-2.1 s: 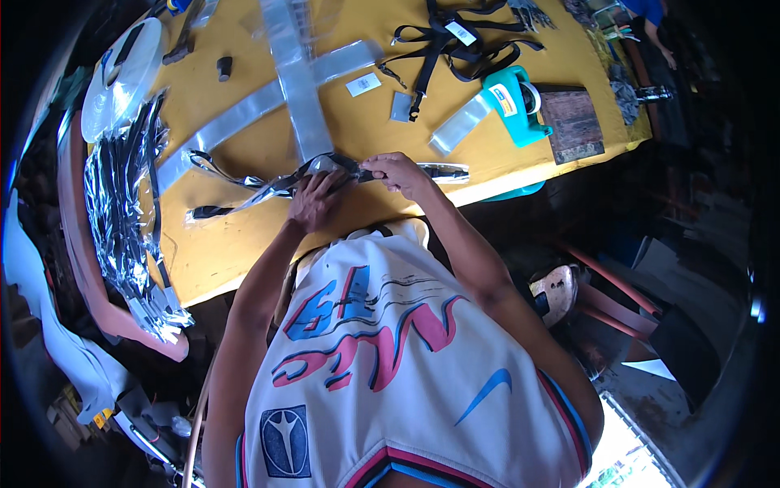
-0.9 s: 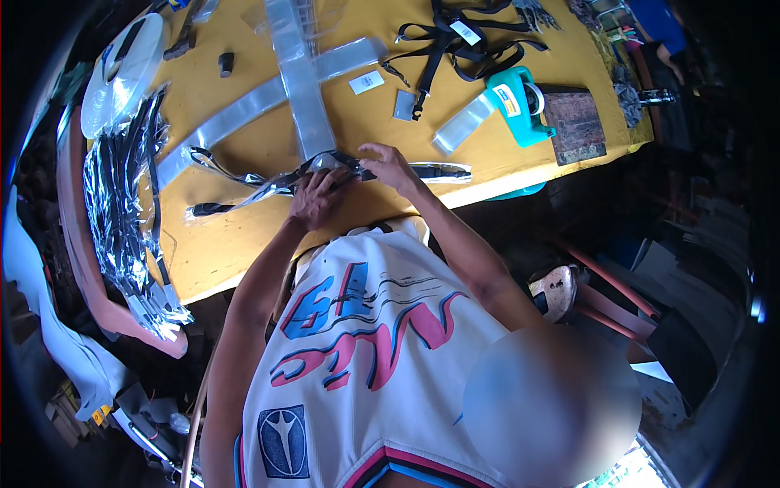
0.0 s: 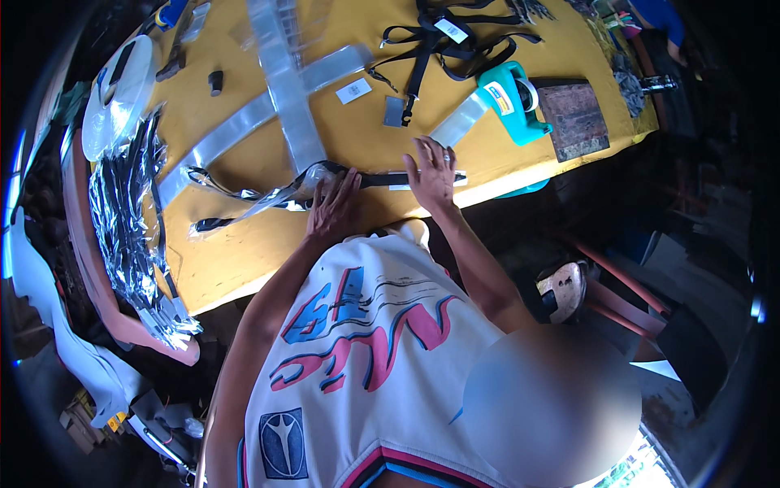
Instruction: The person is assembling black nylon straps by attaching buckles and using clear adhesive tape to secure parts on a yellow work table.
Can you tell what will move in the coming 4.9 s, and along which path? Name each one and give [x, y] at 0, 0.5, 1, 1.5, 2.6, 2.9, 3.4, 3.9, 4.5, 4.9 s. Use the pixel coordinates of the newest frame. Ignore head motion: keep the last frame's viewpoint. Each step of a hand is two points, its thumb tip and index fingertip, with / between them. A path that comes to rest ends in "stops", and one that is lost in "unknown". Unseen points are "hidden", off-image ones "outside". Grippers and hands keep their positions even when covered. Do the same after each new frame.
black suspenders in clear plastic wrap: [319, 179] [323, 181] [327, 185] [316, 178] [51, 355] hidden [173, 246] [156, 254] [163, 248] hidden
left hand: [359, 210]/[357, 178] [361, 207]/[356, 172] [398, 194]/[394, 199] [370, 200]/[382, 206] unknown
right hand: [406, 158]/[415, 139] [435, 186]/[441, 167] [432, 192]/[434, 175] [417, 233]/[400, 176] [285, 211]/[287, 195] [288, 211]/[290, 196] [275, 205]/[275, 193] [282, 207]/[283, 193] [300, 208]/[302, 192] [330, 198]/[335, 180]

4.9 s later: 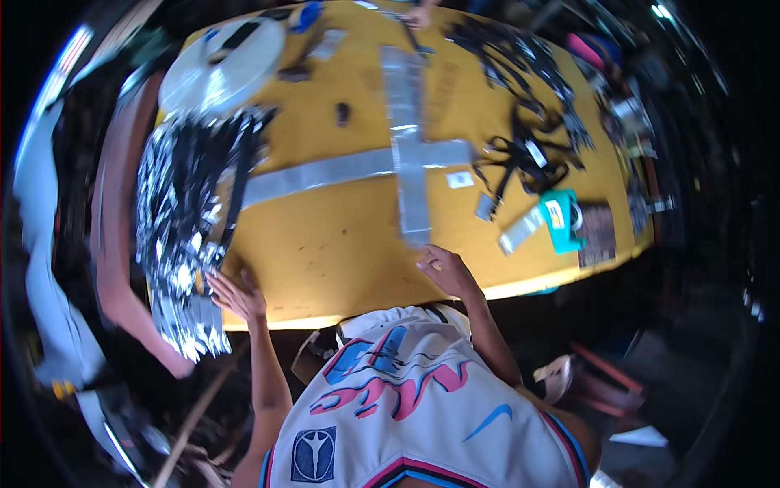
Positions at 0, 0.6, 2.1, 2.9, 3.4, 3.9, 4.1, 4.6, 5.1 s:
black Y-shaped suspenders with tag: [522, 154] [522, 154] [546, 128] [505, 189] [428, 287] [400, 305] [415, 302] [390, 289] [209, 331]
left hand: [246, 270]/[214, 269] [402, 258]/[393, 242] [355, 250]/[374, 241] [375, 185]/[418, 148] [425, 299]/[455, 292] [482, 339]/[470, 344] [560, 345]/[532, 364] [697, 365]/[631, 420] unknown
right hand: [420, 263]/[424, 249] [499, 258]/[497, 250] [566, 110]/[562, 105] [613, 208]/[601, 201] [484, 298]/[468, 291] [494, 305]/[486, 239] [491, 323]/[498, 267] [481, 287]/[496, 233] [406, 356]/[388, 333]

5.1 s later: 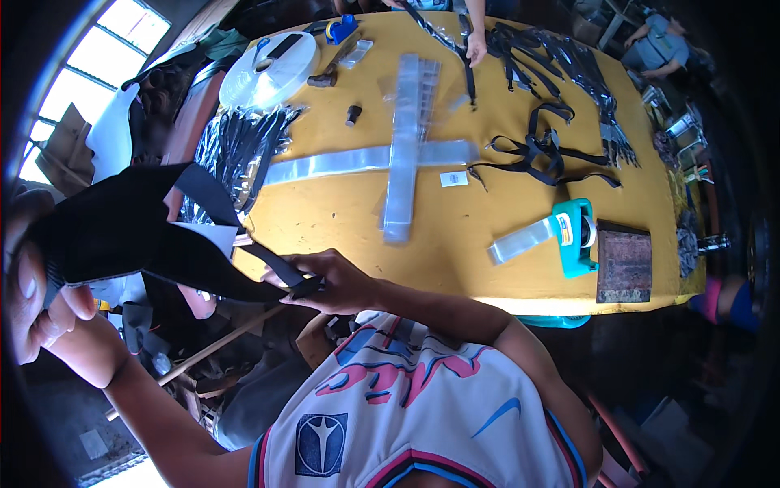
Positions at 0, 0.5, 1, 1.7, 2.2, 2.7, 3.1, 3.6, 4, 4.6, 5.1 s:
black Y-shaped suspenders with tag: [183, 242] [285, 229] [353, 247] [344, 247] [371, 254] [340, 250] stops
small clear plastic sleeve: hidden hidden hidden hidden hidden hidden [426, 109] [390, 166] [410, 228] [322, 176] [397, 254]
left hand: [29, 291]/[57, 290] [113, 230]/[112, 237] [277, 238]/[267, 239] [343, 249]/[338, 226] [332, 260]/[335, 241] [357, 233]/[356, 214] [356, 240]/[355, 227] [343, 193]/[356, 187] [394, 196]/[410, 196] [300, 181]/[308, 177] [368, 223]/[371, 214]
right hand: [285, 296]/[273, 270] [430, 246]/[423, 211] [466, 280]/[468, 251] [460, 279]/[454, 262] [464, 291]/[458, 276] [417, 187]/[419, 176] [406, 127]/[419, 116] [391, 173]/[393, 155] [421, 240]/[418, 222] [417, 254]/[410, 235] [415, 259]/[402, 240]

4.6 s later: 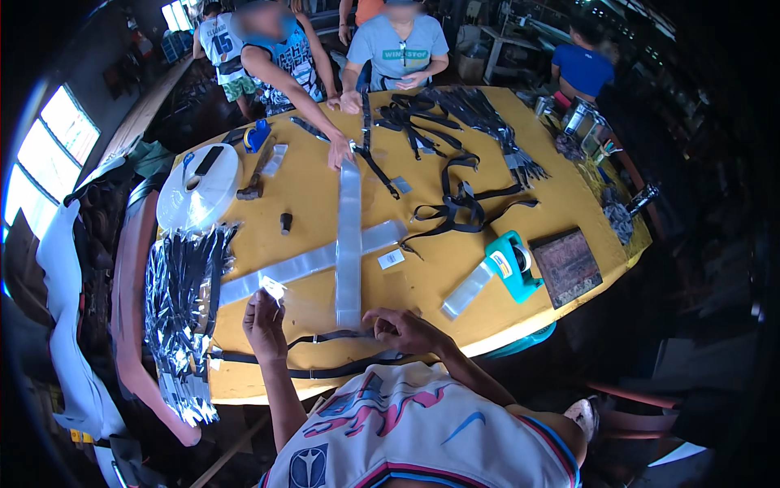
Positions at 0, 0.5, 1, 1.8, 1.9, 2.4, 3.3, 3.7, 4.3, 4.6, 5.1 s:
small clear plastic sleeve: [275, 290] [363, 341] [367, 340] [361, 327] [362, 329] [359, 338] [350, 329] [353, 321] [367, 322] [379, 305] [407, 310]
left hand: [257, 299]/[263, 294] [326, 322]/[326, 312] [350, 340]/[355, 333] [311, 327]/[316, 326] [330, 328]/[335, 326] [342, 336]/[348, 336] [342, 326]/[342, 331] [333, 313]/[342, 322] [356, 324]/[350, 315] [343, 311]/[335, 294] [366, 325]/[362, 310]
right hand: [380, 335]/[368, 321] [380, 340]/[363, 328] [396, 331]/[368, 314] [410, 316]/[402, 293] [384, 325]/[377, 296] [358, 331]/[349, 313] [347, 329]/[338, 305] [347, 316]/[340, 294] [355, 318]/[355, 284] [371, 287]/[374, 255] [399, 296]/[406, 263]

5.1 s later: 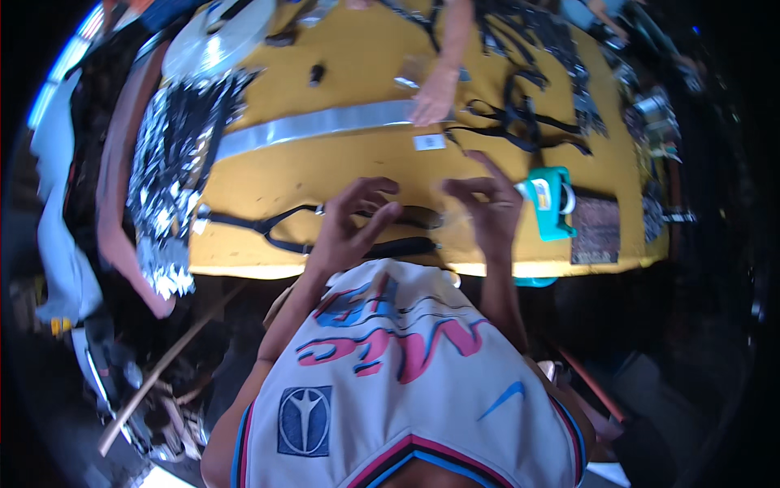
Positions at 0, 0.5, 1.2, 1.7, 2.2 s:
small clear plastic sleeve: [448, 207] [410, 195] [400, 199] [405, 193] [399, 206]
left hand: [395, 210]/[394, 191] [416, 210]/[410, 179] [394, 206]/[404, 151] [387, 180]/[385, 173] [388, 184]/[381, 188]
right hand: [445, 187]/[463, 153] [417, 190]/[434, 153] [412, 225]/[386, 182] [424, 211]/[431, 162] [410, 217]/[411, 179]

